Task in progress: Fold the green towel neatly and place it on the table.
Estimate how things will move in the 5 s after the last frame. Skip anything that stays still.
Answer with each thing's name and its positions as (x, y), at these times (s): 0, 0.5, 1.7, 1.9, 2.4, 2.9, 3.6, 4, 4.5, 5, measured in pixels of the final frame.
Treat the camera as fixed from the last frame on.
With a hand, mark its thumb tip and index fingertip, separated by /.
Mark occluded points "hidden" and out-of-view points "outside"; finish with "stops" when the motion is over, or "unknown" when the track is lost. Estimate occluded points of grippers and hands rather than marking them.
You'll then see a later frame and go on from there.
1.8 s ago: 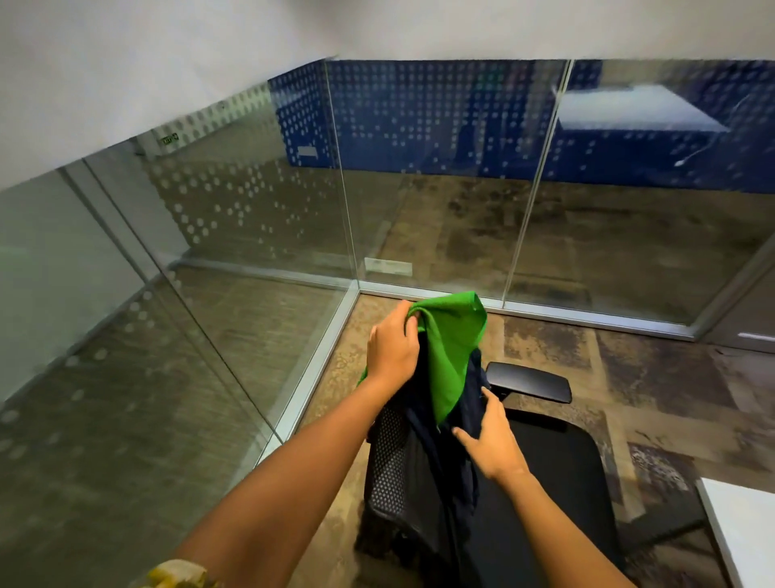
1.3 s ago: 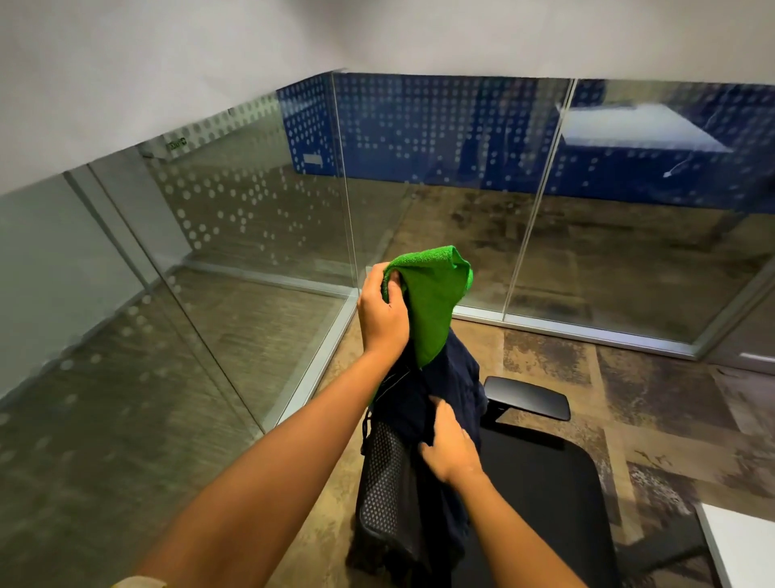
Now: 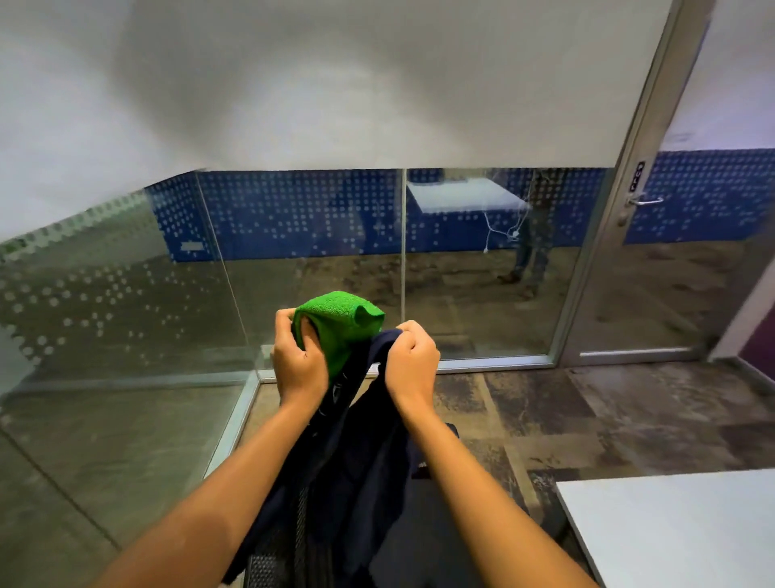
green towel: (338, 319) (560, 337) outside outside outside outside outside outside outside outside
dark blue sweatshirt: (357, 455) outside outside outside outside outside outside outside stops
left hand: (306, 323)/(311, 322) (537, 349)/(520, 341) outside outside outside outside outside outside outside outside
right hand: (411, 341)/(399, 350) (619, 359)/(601, 367) outside outside outside outside outside outside outside outside

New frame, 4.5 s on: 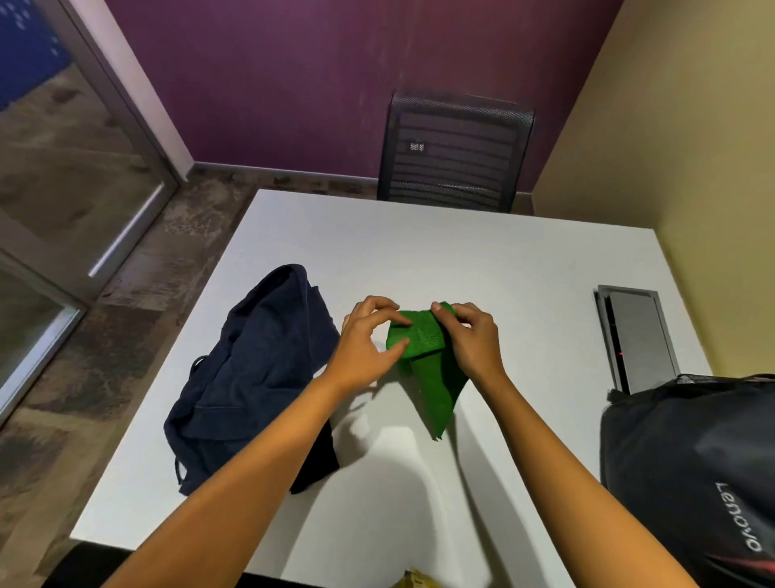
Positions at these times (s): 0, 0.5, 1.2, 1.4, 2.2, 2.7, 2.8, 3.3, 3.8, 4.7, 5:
green towel: (432, 358) (430, 350) (421, 337) (424, 324) (436, 323) (453, 346) (448, 336) (446, 350) (447, 353) (442, 354) (435, 343)
left hand: (411, 341)/(410, 319) (408, 305)/(410, 305) (355, 234)/(361, 247) (336, 225)/(342, 243) (330, 235)/(337, 241) (350, 265)/(360, 271) (353, 261)/(358, 267) (450, 270)/(459, 262) (439, 274)/(456, 263) (439, 283)/(449, 268) (425, 270)/(444, 270)
right hand: (435, 304)/(437, 328) (455, 299)/(448, 305) (515, 332)/(507, 326) (524, 307)/(524, 306) (566, 284)/(565, 278) (589, 296)/(569, 294) (556, 281)/(556, 287) (466, 275)/(481, 277) (467, 278)/(471, 276) (461, 280)/(468, 268) (470, 290)/(475, 268)

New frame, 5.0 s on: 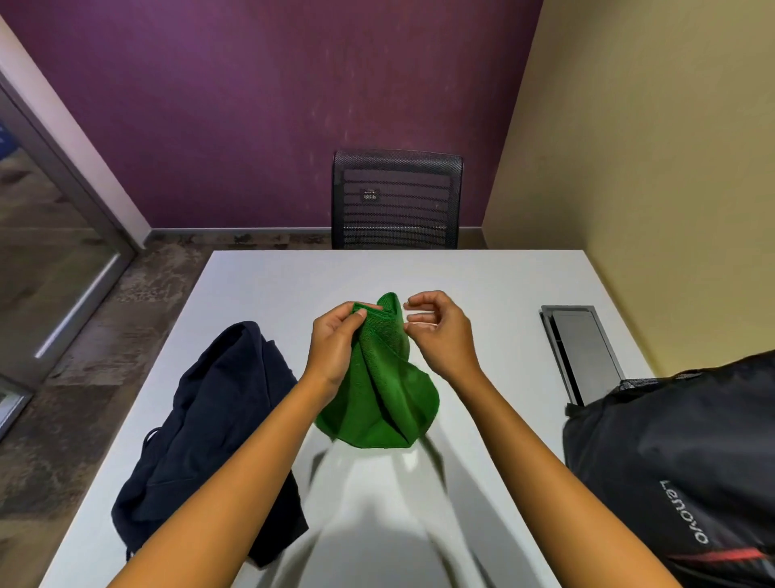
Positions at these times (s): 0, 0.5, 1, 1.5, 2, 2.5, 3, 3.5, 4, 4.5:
green towel: (380, 382) (366, 368) (390, 326) (391, 327) (390, 294) (406, 332) (406, 416) (407, 439) (414, 458) (408, 459)
left hand: (363, 314)/(381, 311) (330, 298)/(348, 302) (316, 282)/(328, 279) (310, 261)/(318, 251) (338, 232)/(348, 223) (357, 371)/(367, 370) (351, 499)/(367, 504) (409, 483)/(400, 479) (437, 459)/(418, 391) (435, 460)/(416, 391)
right hand: (408, 327)/(409, 306) (408, 343)/(419, 330) (417, 284)/(425, 280) (412, 265)/(419, 257) (431, 237)/(434, 231) (443, 378)/(443, 368) (457, 514)/(444, 499) (454, 545)/(449, 535) (448, 377)/(446, 371) (442, 360)/(439, 363)

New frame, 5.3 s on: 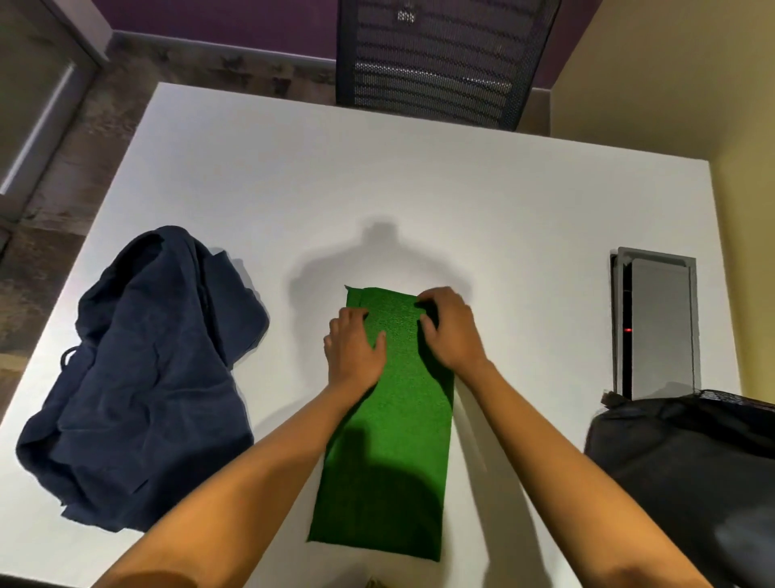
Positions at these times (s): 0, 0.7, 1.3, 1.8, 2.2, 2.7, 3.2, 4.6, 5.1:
green towel: (391, 412) (388, 414) (397, 402) (393, 429) (395, 427) (393, 433) (391, 451) stops
left hand: (385, 333)/(366, 311) (368, 325)/(337, 303) (333, 266)/(379, 311) (366, 380)/(361, 380) (371, 391)/(361, 388) (356, 426)/(356, 419) (348, 493)/(346, 476) (387, 489)/(361, 396) (362, 435)/(326, 411)
right hand: (414, 321)/(417, 300) (429, 312)/(461, 296) (411, 315)/(402, 301) (455, 394)/(438, 383) (445, 389)/(466, 408) (449, 421)/(442, 427) (432, 490)/(443, 497) (383, 469)/(432, 405) (425, 443)/(451, 430)

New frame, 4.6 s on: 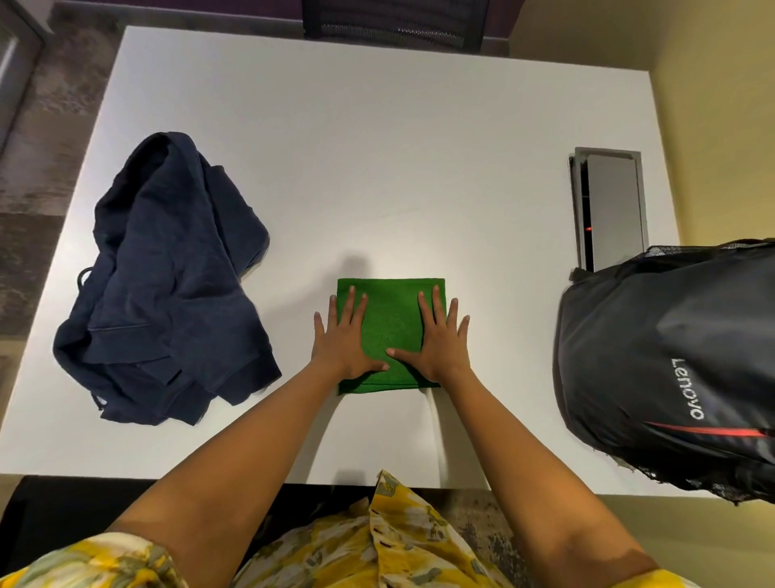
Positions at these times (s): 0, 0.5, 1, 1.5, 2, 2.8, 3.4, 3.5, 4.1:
green towel: (391, 331) (394, 333) (428, 295) (508, 228) (517, 218) (532, 203) stops
left hand: (392, 366)/(361, 294) (366, 325)/(331, 310) (400, 283)/(380, 274) (479, 237)/(453, 203) (452, 286)/(440, 218) (442, 290)/(438, 220) (402, 309)/(388, 264) (378, 310)/(361, 265) (238, 400)/(216, 350)
right hand: (387, 349)/(425, 294) (421, 325)/(443, 316) (471, 282)/(471, 278) (545, 221)/(555, 214) (480, 241)/(522, 212) (487, 231)/(533, 200) (458, 269)/(473, 246) (441, 277)/(454, 251) (315, 336)/(307, 303)

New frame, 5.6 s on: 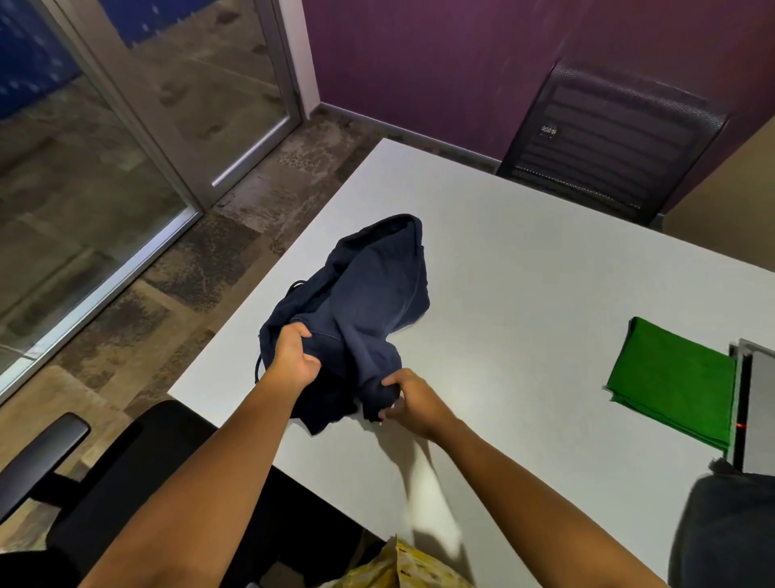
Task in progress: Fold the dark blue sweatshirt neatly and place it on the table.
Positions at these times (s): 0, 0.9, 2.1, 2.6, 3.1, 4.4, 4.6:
dark blue sweatshirt: (345, 315) (355, 310) (403, 294) (398, 298) (406, 259) (494, 144) (469, 234)
left hand: (312, 334)/(317, 320) (410, 239)/(389, 243) (439, 67)/(435, 64) (505, 176)/(482, 155) (367, 274)/(353, 304) outside (323, 176)/(336, 168)
right hand: (386, 409)/(390, 381) (425, 321)/(450, 280) (499, 300)/(489, 284) (483, 182)/(485, 169) (545, 21)/(523, 21) (711, 64)/(727, 48) (619, 231)/(635, 231)

